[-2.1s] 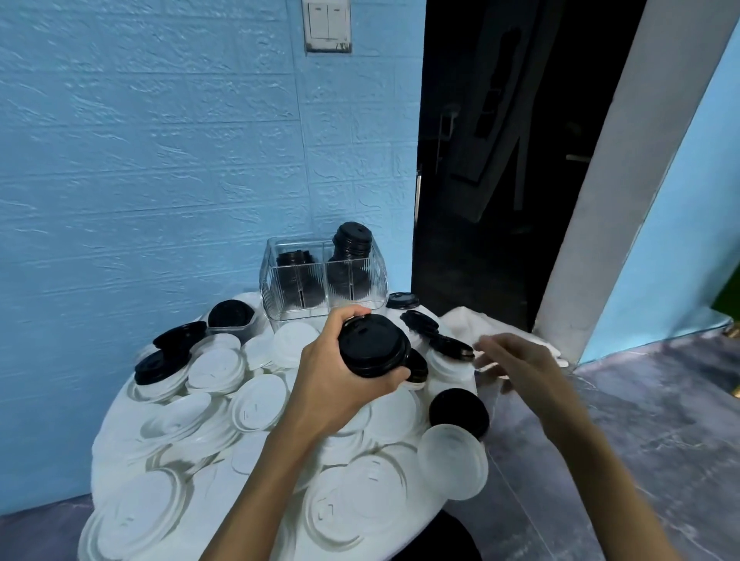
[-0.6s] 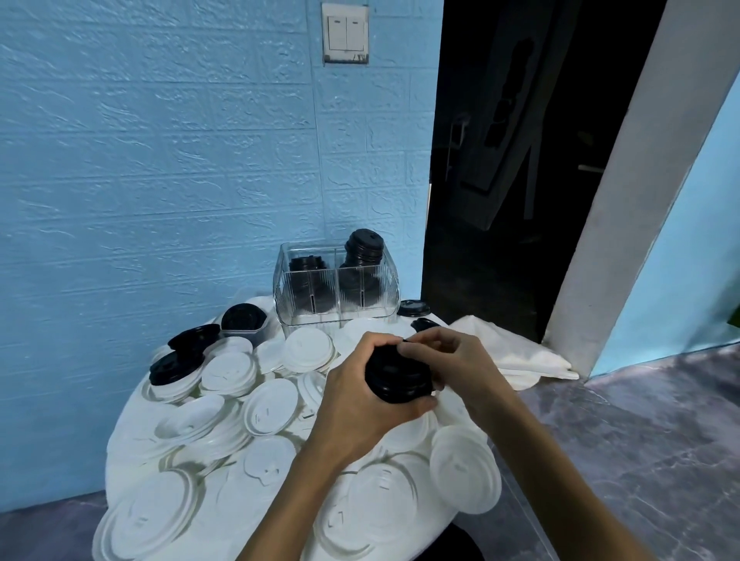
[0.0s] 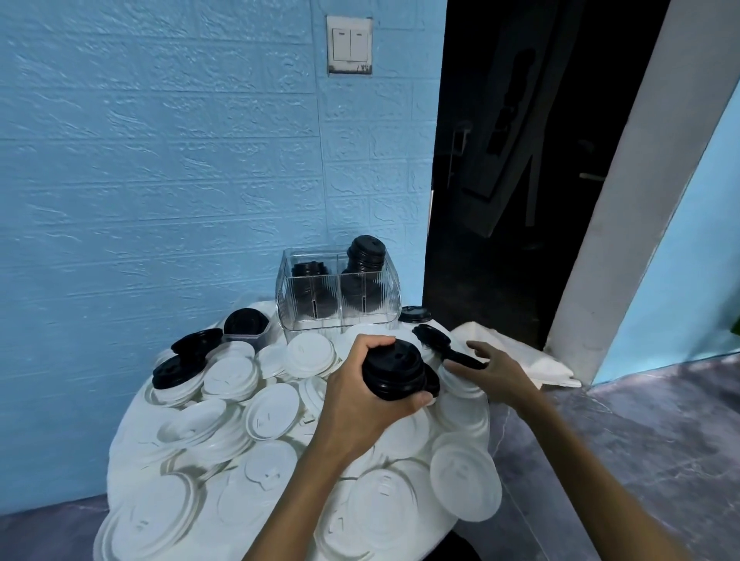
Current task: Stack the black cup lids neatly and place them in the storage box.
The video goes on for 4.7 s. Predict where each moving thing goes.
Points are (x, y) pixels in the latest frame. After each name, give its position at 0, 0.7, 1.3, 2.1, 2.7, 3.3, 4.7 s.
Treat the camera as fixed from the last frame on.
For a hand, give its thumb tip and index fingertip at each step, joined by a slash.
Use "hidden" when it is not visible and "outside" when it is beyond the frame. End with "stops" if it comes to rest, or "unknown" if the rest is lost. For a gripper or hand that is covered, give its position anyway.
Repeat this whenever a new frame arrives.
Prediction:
stack of black cup lids: (393, 370) (388, 366) (397, 369) (383, 356) (383, 355) (386, 361) (395, 336)
black cup lid: (464, 359) (469, 348) (421, 337) hidden hidden hidden hidden
black cup lid: (430, 381) (430, 381) (430, 381) (430, 381) (423, 375) (390, 344) hidden
left hand: (433, 399)/(394, 346) (423, 396)/(390, 345) (439, 394)/(400, 342) (417, 378)/(384, 341) (414, 376)/(381, 339) (420, 377)/(371, 326) (424, 362)/(394, 317)
right hand: (445, 364)/(466, 342) (448, 355)/(465, 343) (412, 353)/(417, 325) (421, 348)/(428, 339) (409, 371)/(425, 350) (390, 340)/(391, 327) (422, 332)/(438, 329)

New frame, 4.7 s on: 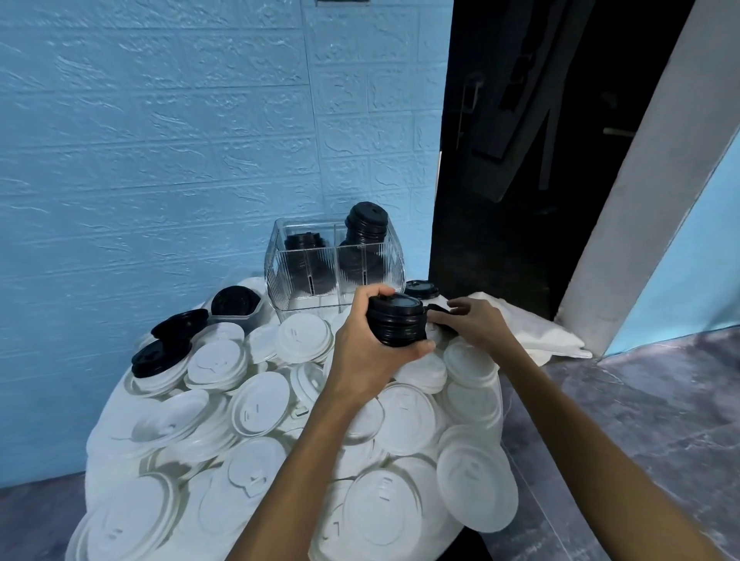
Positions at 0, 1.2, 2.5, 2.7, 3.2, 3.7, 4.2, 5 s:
stack of black cup lids: (397, 319) (389, 318) (388, 309) (390, 303) (354, 317) (209, 340) (66, 354) (55, 367)
black cup lid: (421, 289) (421, 289) (427, 270) (437, 247) (350, 278) (222, 304) hidden hidden
left hand: (430, 349)/(396, 298) (428, 349)/(387, 294) (424, 340)/(385, 287) (433, 334)/(389, 278) (399, 344)/(320, 268) (269, 372)/(184, 295) (131, 378)/(41, 322) (116, 386)/(32, 340)
right hand: (428, 311)/(446, 305) (423, 264)/(421, 258) (410, 277)/(425, 266) (423, 247)/(433, 237) (342, 287)/(342, 265) (174, 351)/(196, 287) (102, 291)/(131, 277) (141, 339)/(175, 302)

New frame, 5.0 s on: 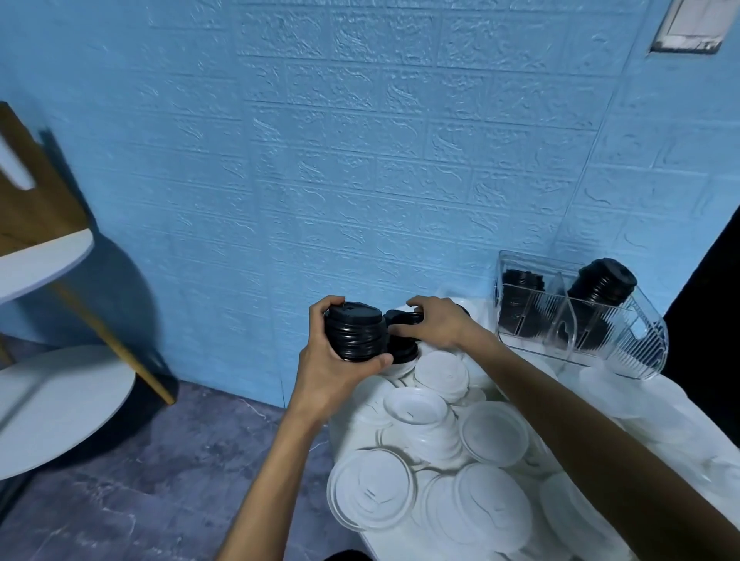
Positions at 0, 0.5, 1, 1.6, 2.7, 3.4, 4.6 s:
stack of black cup lids: (355, 331) (388, 339) (396, 336) (379, 341) (372, 347) (384, 351) (364, 337)
black cup lid: (404, 317) (427, 281) (401, 306) hidden hidden hidden hidden
black cup lid: (401, 349) (401, 349) (401, 349) (401, 349) (397, 296) (388, 324) hidden
left hand: (388, 364)/(348, 304) (425, 379)/(380, 306) (436, 373)/(385, 294) (420, 378)/(370, 317) (404, 383)/(364, 322) (416, 388)/(374, 309) (403, 371)/(353, 306)
right hand: (388, 326)/(408, 302) (431, 262)/(425, 257) (403, 321)/(402, 296) (406, 296)/(402, 287) (391, 298)/(391, 290) (379, 344)/(372, 303) (382, 309)/(394, 296)

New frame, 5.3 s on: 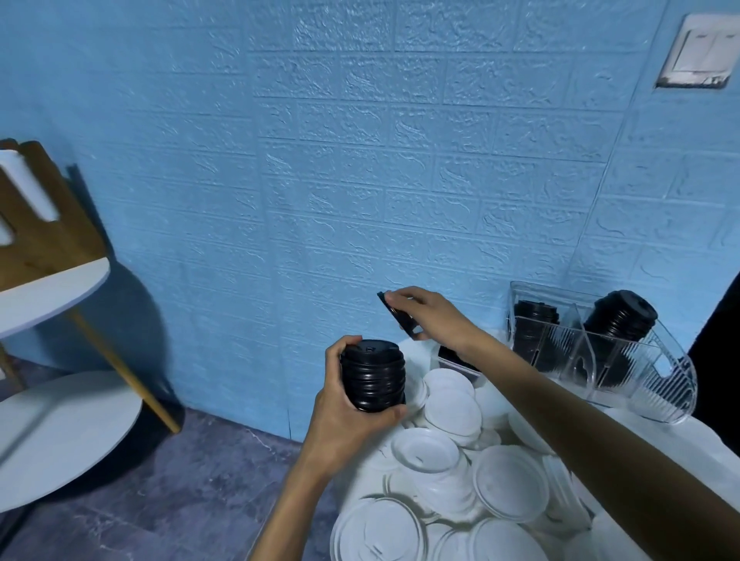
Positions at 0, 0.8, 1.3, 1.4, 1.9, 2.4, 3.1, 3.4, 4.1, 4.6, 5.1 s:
stack of black cup lids: (372, 376) (404, 391) (393, 375) (390, 374) (396, 371) (394, 371) (409, 371) (430, 384) (482, 376) (519, 394) (579, 404)
black cup lid: (399, 315) (405, 362) hidden hidden hidden hidden hidden hidden hidden hidden hidden
short stack of black cup lids: (458, 357) (458, 357) (458, 357) (458, 357) (465, 354) (466, 356) (460, 295) (475, 344) (554, 373) hidden hidden
left hand: (416, 414)/(365, 340) (432, 434)/(397, 341) (425, 417)/(384, 338) (423, 416)/(381, 337) (429, 415)/(389, 334) (428, 415)/(386, 333) (441, 416)/(400, 331) (463, 427)/(418, 327) (530, 452)/(454, 311) (512, 318)/(539, 337) (595, 330)/(593, 345)
right hand: (385, 295)/(386, 302) (387, 376)/(384, 331) (442, 303)/(442, 292) (450, 318)/(449, 304) (456, 356)/(459, 335) (451, 361)/(470, 352) (459, 283)/(447, 285) (460, 310)/(449, 319) (497, 326)/(463, 344) (534, 333)/(504, 343) (623, 336)/(574, 341)

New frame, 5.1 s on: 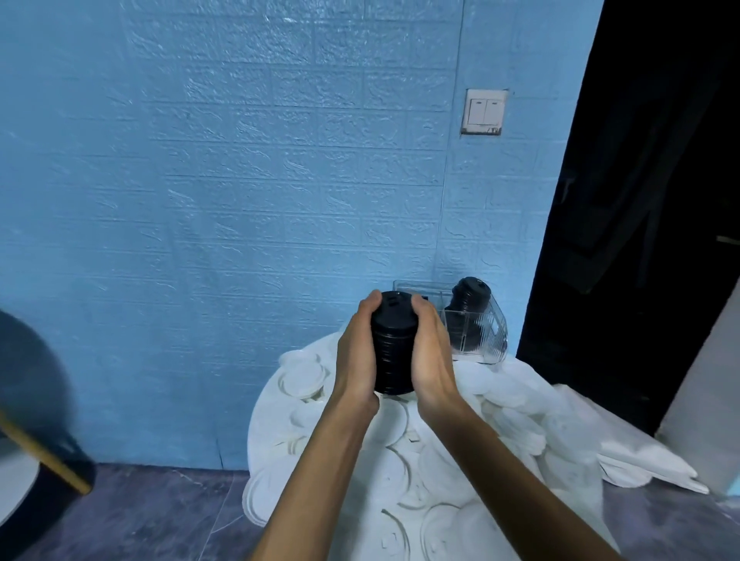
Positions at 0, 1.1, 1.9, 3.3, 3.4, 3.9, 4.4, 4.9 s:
stack of black cup lids: (393, 342) (402, 349) (406, 261) (430, 205) (429, 216) (422, 277) (417, 295) (416, 303)
left hand: (389, 292)/(402, 306) (391, 311)/(402, 313) (392, 223)/(399, 231) (418, 163)/(414, 189) (417, 178)/(413, 200) (418, 242)/(411, 265) (413, 256)/(403, 276) (408, 275)/(404, 291)
right hand: (410, 295)/(390, 304) (421, 306)/(400, 311) (418, 221)/(408, 233) (444, 160)/(440, 178) (443, 171)/(439, 191) (427, 237)/(428, 262) (423, 266)/(425, 285) (424, 275)/(426, 290)

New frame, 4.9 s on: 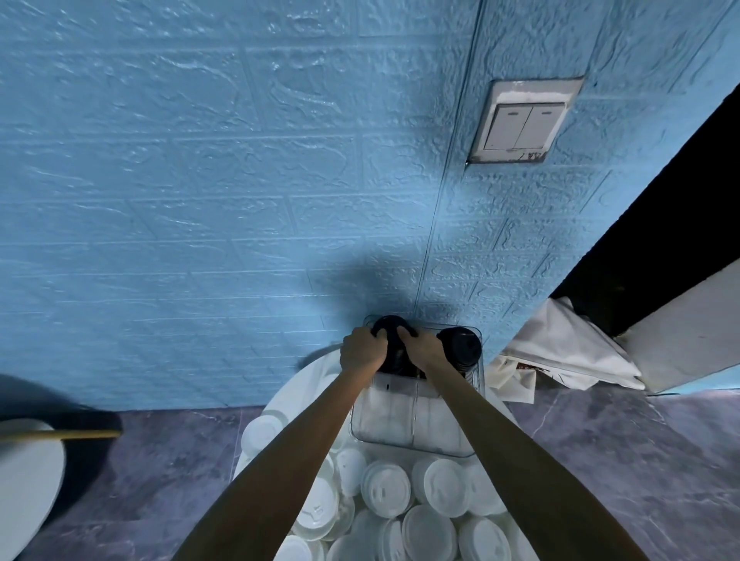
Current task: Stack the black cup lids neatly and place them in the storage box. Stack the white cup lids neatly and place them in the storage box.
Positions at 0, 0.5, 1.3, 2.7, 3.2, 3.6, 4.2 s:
stack of black cup lids: (392, 339) (390, 346) (387, 335) (383, 466) stops
left hand: (379, 330)/(375, 342) (380, 339)/(373, 332) (377, 320)/(370, 314) outside outside outside outside
right hand: (401, 326)/(403, 334) (395, 336)/(402, 342) (397, 320)/(407, 323) outside outside outside outside

